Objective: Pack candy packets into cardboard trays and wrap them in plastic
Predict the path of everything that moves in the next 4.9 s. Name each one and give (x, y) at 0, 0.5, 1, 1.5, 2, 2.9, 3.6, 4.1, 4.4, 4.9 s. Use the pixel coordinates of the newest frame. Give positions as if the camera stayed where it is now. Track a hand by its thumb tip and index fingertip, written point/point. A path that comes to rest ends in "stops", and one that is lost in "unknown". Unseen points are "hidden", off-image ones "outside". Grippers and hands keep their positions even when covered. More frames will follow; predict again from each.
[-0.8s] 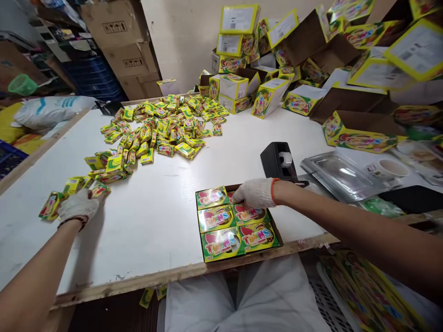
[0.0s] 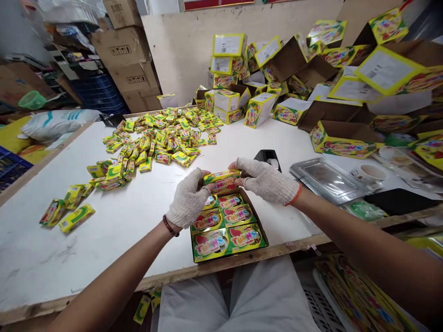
handful of yellow candy packets: (221, 181) (232, 185) (227, 198) (229, 198) (230, 200) (235, 198) (231, 200) stops
few yellow candy packets: hidden hidden hidden hidden hidden hidden (183, 158) (187, 190) (169, 178) (207, 208)
few yellow candy packets: hidden hidden hidden hidden hidden hidden (191, 153) (193, 187) (215, 168) (246, 234)
left hand: (212, 185)/(211, 178) (221, 202)/(216, 189) (215, 207)/(210, 192) (220, 204)/(216, 193) (226, 210)/(224, 192) (250, 219)/(245, 206) (187, 165)/(179, 152) (186, 192)/(185, 186) (172, 180)/(170, 175) (213, 214)/(208, 203)
right hand: (232, 182)/(229, 172) (233, 184)/(226, 177) (230, 191)/(227, 193) (239, 194)/(233, 193) (234, 193)/(233, 195) (249, 198)/(246, 201) (193, 160)/(191, 149) (197, 187)/(189, 179) (216, 165)/(215, 158) (249, 226)/(250, 222)

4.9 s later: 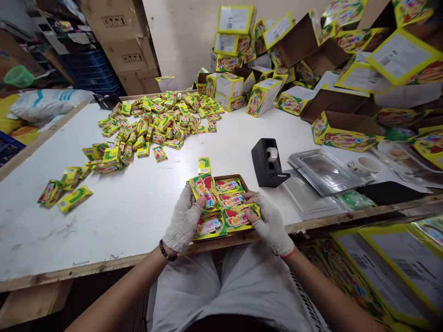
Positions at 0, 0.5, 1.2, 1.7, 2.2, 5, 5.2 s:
clear plastic cover sheet: hidden hidden hidden hidden hidden (293, 114) (231, 119)
few yellow candy packets: (204, 192) (211, 193) (202, 203) (202, 203) (202, 203) hidden hidden
yellow candy packet: (204, 166) (204, 166) (204, 166) (204, 158) (225, 163) (229, 182) (229, 182)
left hand: (210, 195)/(205, 186) (214, 192)/(211, 185) (200, 163)/(197, 163) (211, 162)/(204, 157) (220, 169)/(214, 159) (223, 161)/(214, 131) (219, 135)/(197, 72)
right hand: (244, 209)/(245, 205) (239, 217)/(229, 208) (230, 186)/(221, 188) (226, 193)/(220, 191) (221, 155)/(219, 156) (318, 136)/(314, 137) (266, 144)/(287, 147)

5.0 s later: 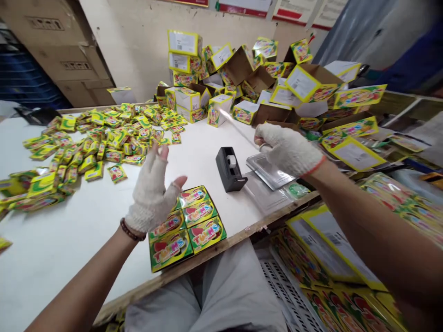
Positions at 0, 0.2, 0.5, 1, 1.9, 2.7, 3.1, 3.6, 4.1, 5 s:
clear plastic cover sheet: (237, 129) (174, 141) (172, 187) (187, 221) (186, 225) (187, 224) stops
strip of clear tape: hidden hidden hidden hidden hidden (239, 177) (246, 190) (213, 199) (213, 201) hidden
left hand: (181, 179)/(168, 149) (160, 160)/(129, 98) (143, 179)/(142, 180) (152, 200)/(154, 209) (216, 218)/(211, 194) (219, 222)/(211, 195) (218, 222)/(211, 195) (214, 212)/(211, 195) (219, 227)/(211, 195) (206, 257)/(215, 226)
right hand: (258, 146)/(256, 147) (210, 162)/(227, 163) (192, 166)/(193, 166) (197, 186)/(197, 190) (222, 234)/(214, 227) (241, 179)/(242, 183) (240, 196)/(245, 202) (216, 204)/(225, 204) (216, 206)/(224, 207) (224, 206)/(229, 208)

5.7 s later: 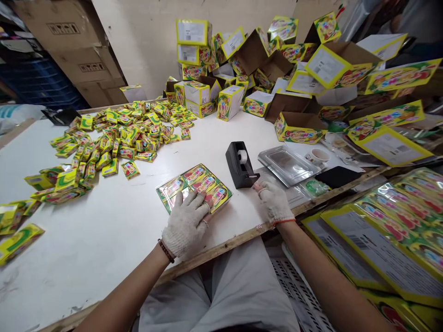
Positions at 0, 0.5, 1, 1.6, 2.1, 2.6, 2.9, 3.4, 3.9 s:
filled cardboard candy tray: (195, 196) (194, 195) (194, 195) (191, 194) (189, 196) (190, 192) (189, 187) stops
clear plastic cover sheet: (195, 193) (194, 193) (194, 192) (191, 191) (189, 193) (190, 189) (189, 183) stops
strip of clear tape: (255, 183) (229, 212) (210, 219) hidden hidden hidden hidden hidden hidden
strip of clear tape: hidden hidden hidden hidden hidden (254, 173) (251, 174) (241, 195) (203, 209)
left hand: (205, 216)/(212, 205) (193, 227)/(204, 223) (203, 226)/(208, 216) (196, 204)/(193, 199) (171, 233)/(178, 221) (177, 228)/(183, 230) (189, 220)/(194, 217) (188, 219)/(193, 221) (195, 216)/(199, 208)
right hand: (252, 182)/(253, 190) (227, 210)/(234, 222) (207, 220)/(215, 227) (210, 199)/(216, 202) (194, 221)/(183, 206) (255, 170)/(256, 168) (252, 175)/(252, 177) (237, 193)/(240, 201) (201, 208)/(207, 219)

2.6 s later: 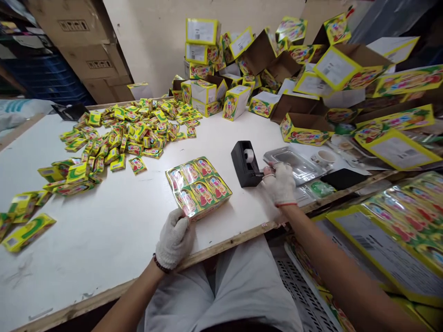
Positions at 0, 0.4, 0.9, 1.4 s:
strip of clear tape: (262, 172) (258, 173) (248, 193) (210, 205)
left hand: (186, 222)/(191, 224) (197, 215)/(201, 212) (196, 215)/(200, 216) (202, 211)/(206, 204)
right hand: (263, 169)/(263, 167) (260, 174)/(259, 176) (244, 191)/(247, 199) (209, 204)/(214, 215)

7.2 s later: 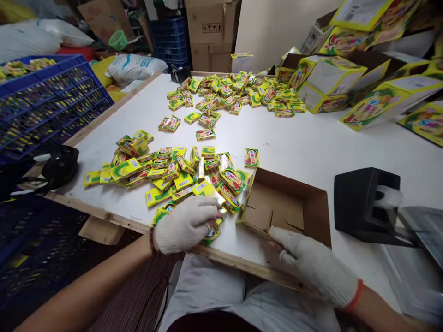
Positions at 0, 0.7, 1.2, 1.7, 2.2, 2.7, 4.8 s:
empty cardboard tray: (285, 210) (305, 225) stops
stack of yellow candy packets: (211, 231) (231, 240) (240, 249) (219, 242) (231, 249) (219, 238) (219, 227)
left hand: (210, 216)/(219, 213) (240, 256)/(237, 237) (196, 227)/(204, 219) (207, 212)/(215, 209) (208, 212)/(212, 201) (213, 201)/(213, 196) (206, 210)/(211, 198)
right hand: (278, 248)/(266, 242) (234, 260)/(227, 234) (251, 254)/(243, 250) (235, 245)/(220, 233) (253, 260)/(232, 242) (234, 245)/(219, 228) (217, 239)/(216, 207)

